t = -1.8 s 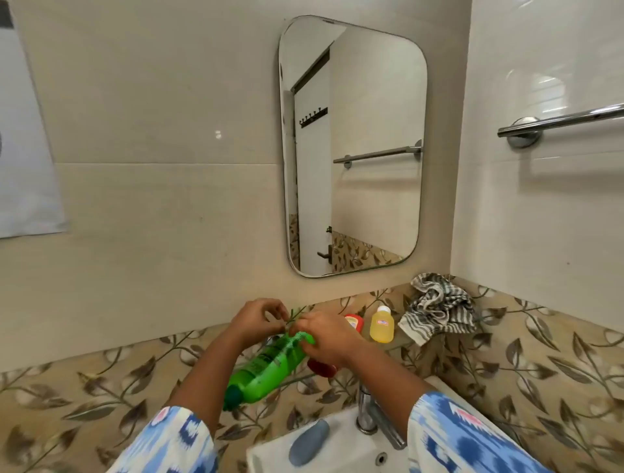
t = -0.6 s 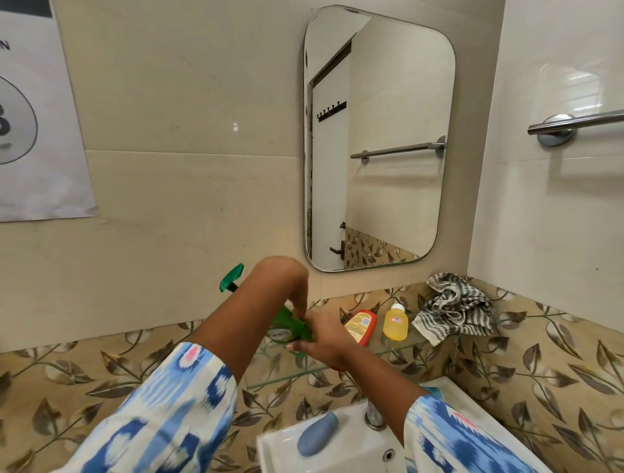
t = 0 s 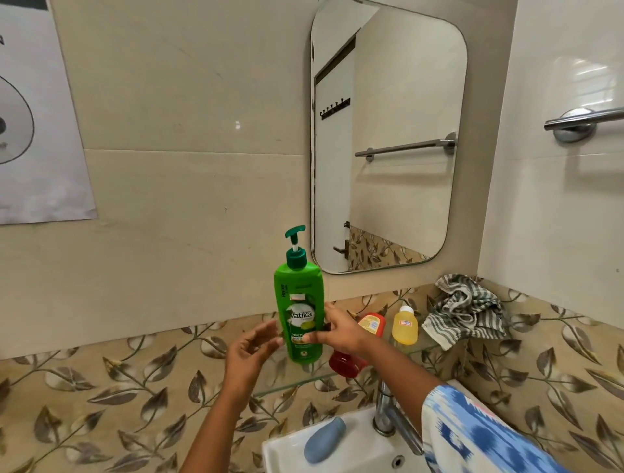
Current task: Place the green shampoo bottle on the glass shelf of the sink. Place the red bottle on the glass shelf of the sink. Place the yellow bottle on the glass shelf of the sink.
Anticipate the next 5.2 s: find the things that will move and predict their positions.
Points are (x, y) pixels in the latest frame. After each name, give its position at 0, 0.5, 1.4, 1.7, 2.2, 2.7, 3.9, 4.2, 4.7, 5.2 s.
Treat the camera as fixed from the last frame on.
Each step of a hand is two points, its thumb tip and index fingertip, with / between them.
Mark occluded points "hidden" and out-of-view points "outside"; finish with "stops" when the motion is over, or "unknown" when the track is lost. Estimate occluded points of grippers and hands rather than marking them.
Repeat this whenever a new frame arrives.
red bottle: (359, 344) (359, 344) (361, 342) (366, 316) (363, 307) stops
small yellow bottle: (406, 327) (406, 327) (406, 327) (406, 327) (406, 327) (406, 327) (404, 330) (405, 315) (409, 313) (410, 313)
left hand: (281, 343)/(277, 319) (285, 336)/(282, 320) (346, 402)/(347, 365) (360, 315)/(360, 297) (366, 264)/(362, 261) (367, 269)/(361, 262) (397, 374)/(399, 365) (394, 423)/(398, 397) (395, 374)/(398, 365) (381, 430)/(391, 399)
right hand: (301, 336)/(303, 309) (305, 339)/(306, 308) (382, 341)/(369, 318) (371, 338)/(363, 313) (367, 332)/(366, 317) (364, 338)/(364, 318) (410, 335)/(394, 319) (407, 317)/(404, 301) (408, 315)/(413, 292) (403, 374)/(401, 376)

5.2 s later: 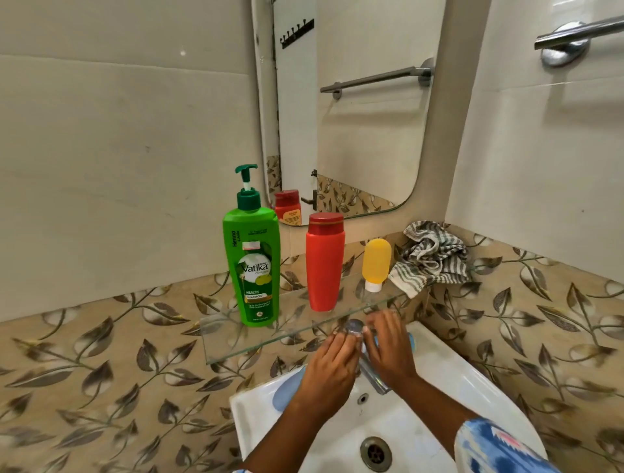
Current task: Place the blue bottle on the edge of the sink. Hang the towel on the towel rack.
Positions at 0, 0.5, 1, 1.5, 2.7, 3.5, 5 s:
grey-blue squeeze bottle: (288, 392) (289, 397) (286, 382) (297, 379) (307, 375) (307, 375) hidden
light blue pump bottle: (410, 342) (410, 342) (410, 342) (410, 342) (387, 342) (402, 330) (431, 323)
checkered towel: (431, 256) (431, 256) (431, 256) (431, 256) (431, 256) (431, 256) (482, 243)
left hand: (347, 380)/(357, 350) (275, 418)/(285, 393) (278, 408)/(287, 387) (284, 423)/(288, 394) (377, 369)/(381, 343) (387, 354)/(389, 330) (470, 219)/(495, 221)
right hand: (369, 326)/(366, 328) (313, 396)/(292, 368) (296, 384)/(284, 373) (302, 398)/(302, 368) (399, 358)/(388, 328) (387, 353)/(398, 335) (513, 248)/(509, 237)

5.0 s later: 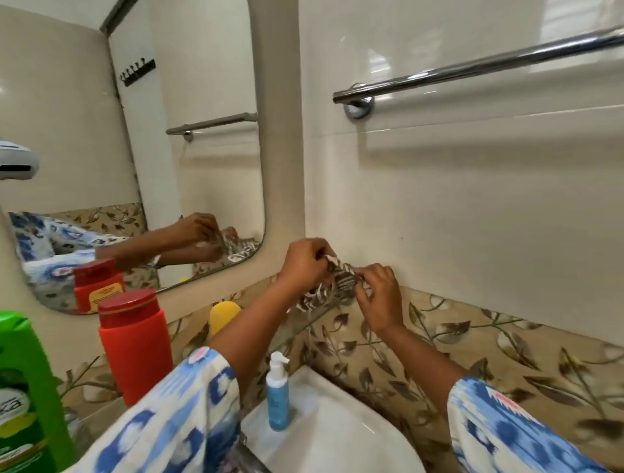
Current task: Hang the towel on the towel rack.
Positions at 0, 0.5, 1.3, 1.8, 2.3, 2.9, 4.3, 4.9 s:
checkered towel: (333, 281) (413, 353) (436, 304) (458, 159) (526, 117) (511, 173) (505, 170) (532, 151)
left hand: (314, 262)/(334, 261) (354, 205)/(371, 205) (332, 138)/(348, 142) outside (439, 30)/outside (440, 60)/(434, 14) (406, 51)/(404, 76) (357, 291)/(365, 284)
right hand: (359, 282)/(354, 272) (449, 245)/(453, 264) (599, 207)/(611, 225) outside outside (602, 16)/(593, 67) outside (385, 262)/(385, 274)

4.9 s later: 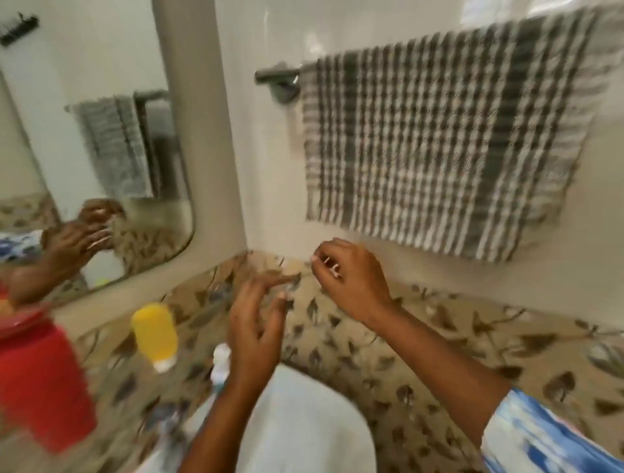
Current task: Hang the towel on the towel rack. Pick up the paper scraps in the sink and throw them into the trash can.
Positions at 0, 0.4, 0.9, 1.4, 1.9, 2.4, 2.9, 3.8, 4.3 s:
left hand: (285, 288)/(293, 279) outside outside outside outside outside outside outside outside
right hand: (314, 254)/(315, 266) (295, 443)/(291, 438) outside outside outside outside outside outside outside

